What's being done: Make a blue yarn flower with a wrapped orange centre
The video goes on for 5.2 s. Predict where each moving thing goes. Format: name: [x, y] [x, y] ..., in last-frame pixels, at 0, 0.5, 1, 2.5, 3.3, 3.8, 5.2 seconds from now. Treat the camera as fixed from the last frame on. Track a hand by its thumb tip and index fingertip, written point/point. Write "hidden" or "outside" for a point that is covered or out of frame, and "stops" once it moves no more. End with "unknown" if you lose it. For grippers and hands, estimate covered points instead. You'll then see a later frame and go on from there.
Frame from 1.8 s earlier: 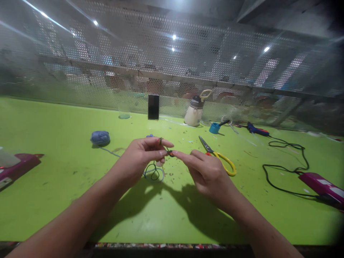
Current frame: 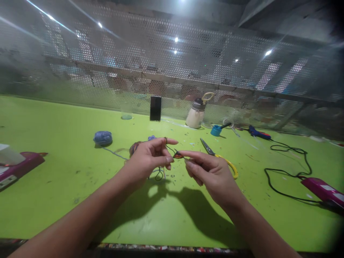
green-handled crochet hook: [186, 159] [187, 158] [183, 162] [191, 159] [200, 164] [196, 161] [187, 161]
left hand: [178, 160]/[178, 144] [177, 158]/[174, 135] [180, 163]/[175, 137] [183, 160]/[178, 137] [181, 163]/[178, 136] [181, 162]/[180, 133] [180, 161]/[184, 149]
right hand: [187, 163]/[178, 154] [186, 163]/[176, 152] [182, 165]/[173, 155] [188, 163]/[183, 152] [195, 164]/[186, 161] [196, 164]/[186, 161] [190, 166]/[184, 162]

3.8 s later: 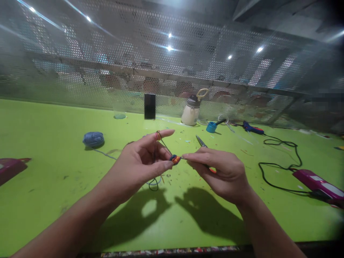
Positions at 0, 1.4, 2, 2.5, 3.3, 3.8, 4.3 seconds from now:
green-handled crochet hook: [191, 161] [182, 161] [182, 160] [181, 160] [182, 160] [180, 162] [181, 159]
left hand: [175, 162]/[173, 132] [174, 161]/[178, 148] [178, 160]/[177, 141] [179, 161]/[177, 142] [177, 160]/[175, 141] [179, 161]/[171, 131] [175, 161]/[172, 142]
right hand: [191, 163]/[181, 161] [185, 166]/[178, 162] [182, 162]/[176, 160] [182, 162]/[175, 158] [182, 163]/[175, 161] [179, 162]/[172, 161] [180, 162]/[173, 151]

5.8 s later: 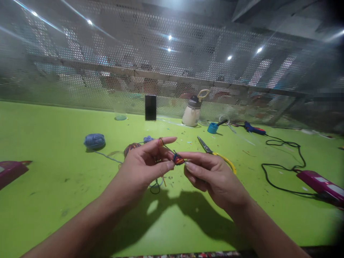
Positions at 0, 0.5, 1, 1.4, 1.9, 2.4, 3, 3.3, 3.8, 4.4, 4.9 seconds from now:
small multicoloured crochet piece: [178, 159] [177, 161] [177, 158] [177, 160] [177, 157] [178, 155] [174, 164] [176, 168] [178, 164] [176, 164] [176, 163]
green-handled crochet hook: [186, 164] [184, 164] [184, 162] [184, 162] [184, 161] [186, 161] [183, 168] [186, 174] stops
left hand: [180, 162]/[177, 139] [179, 163]/[177, 143] [177, 160]/[175, 142] [179, 160]/[176, 139] [177, 160]/[175, 142] [175, 159]/[175, 143] [178, 160]/[176, 151] [180, 166]/[178, 151] [179, 164]/[176, 148] stops
right hand: [186, 165]/[177, 155] [184, 166]/[177, 155] [183, 164]/[177, 155] [184, 166]/[178, 157] [183, 162]/[177, 152] [184, 161]/[177, 151] [178, 169]/[169, 159] [179, 168]/[170, 158] [186, 167]/[179, 163] [184, 167]/[181, 164] [183, 166]/[181, 163]

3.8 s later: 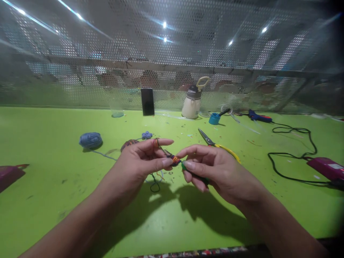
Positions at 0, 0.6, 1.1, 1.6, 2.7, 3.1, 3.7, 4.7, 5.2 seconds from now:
green-handled crochet hook: [188, 170] [188, 170] [188, 169] [187, 169] [186, 168] [186, 168] [186, 168] [181, 169] [179, 166]
left hand: [177, 160]/[173, 143] [174, 157]/[172, 144] [175, 157]/[171, 144] [174, 157]/[171, 143] [175, 157]/[171, 143] [175, 157]/[171, 143] [167, 146]/[172, 141] [172, 157]/[177, 146] [170, 154]/[168, 138]
right hand: [184, 163]/[177, 159] [181, 163]/[179, 160] [181, 162]/[179, 159] [180, 163]/[181, 161] [180, 163]/[172, 153] [180, 163]/[169, 150] [180, 165]/[168, 153] [176, 162]/[169, 156] [179, 163]/[171, 152]

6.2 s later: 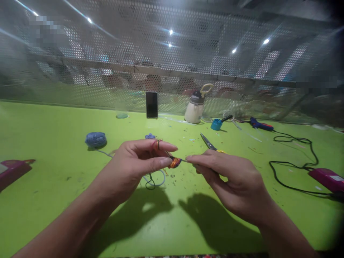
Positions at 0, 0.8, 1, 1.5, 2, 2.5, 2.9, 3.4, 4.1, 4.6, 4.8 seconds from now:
small multicoloured crochet piece: [175, 163] [170, 175] [171, 181] [175, 179] [179, 169] [173, 164] [171, 162] [177, 160] [172, 169] [171, 174] [170, 175]
green-handled crochet hook: [193, 163] [191, 173] [193, 179] [196, 172] [195, 168] [185, 166] [182, 164] [182, 163] [193, 167] stops
left hand: [174, 161]/[174, 149] [169, 168]/[164, 174] [167, 173]/[164, 175] [178, 176]/[186, 143] [175, 159]/[175, 126] [182, 167]/[168, 129] [173, 162]/[170, 124] [177, 160]/[156, 116] [175, 170]/[161, 121] [174, 172]/[167, 124] [176, 173]/[167, 125]
right hand: [200, 167]/[186, 163] [205, 176]/[190, 177] [205, 181]/[190, 184] [195, 176]/[186, 177] [196, 173]/[181, 161] [185, 171]/[171, 162] [178, 167]/[171, 159] [180, 161]/[176, 155] [187, 168]/[183, 167] [194, 171]/[186, 172] [193, 171]/[186, 172]

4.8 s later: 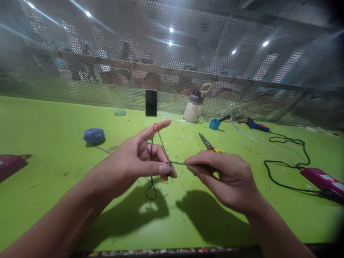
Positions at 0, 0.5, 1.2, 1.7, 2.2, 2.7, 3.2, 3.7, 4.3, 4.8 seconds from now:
small multicoloured crochet piece: [169, 171] [168, 169] [167, 175] [167, 177] [173, 161] [170, 161] [168, 160] [173, 162] [173, 173] [172, 179]
green-handled crochet hook: [192, 166] [187, 167] [192, 168] [193, 172] [182, 163] [191, 158] [185, 162] [184, 151] [182, 143] [196, 135]
left hand: [175, 168]/[166, 122] [173, 168]/[169, 125] [173, 174]/[174, 129] [174, 175]/[179, 135] [174, 163]/[185, 131] [177, 157]/[176, 129] [172, 161]/[167, 159] [178, 161]/[178, 143] [176, 172]/[174, 161] [177, 183]/[182, 170]
right hand: [191, 167]/[185, 169] [186, 169]/[183, 172] [193, 170]/[187, 175] [194, 173]/[191, 180] [180, 164]/[180, 167] [187, 161]/[183, 161] [187, 165]/[186, 166] [185, 153]/[184, 154] [185, 147]/[181, 145] [197, 139]/[192, 136]

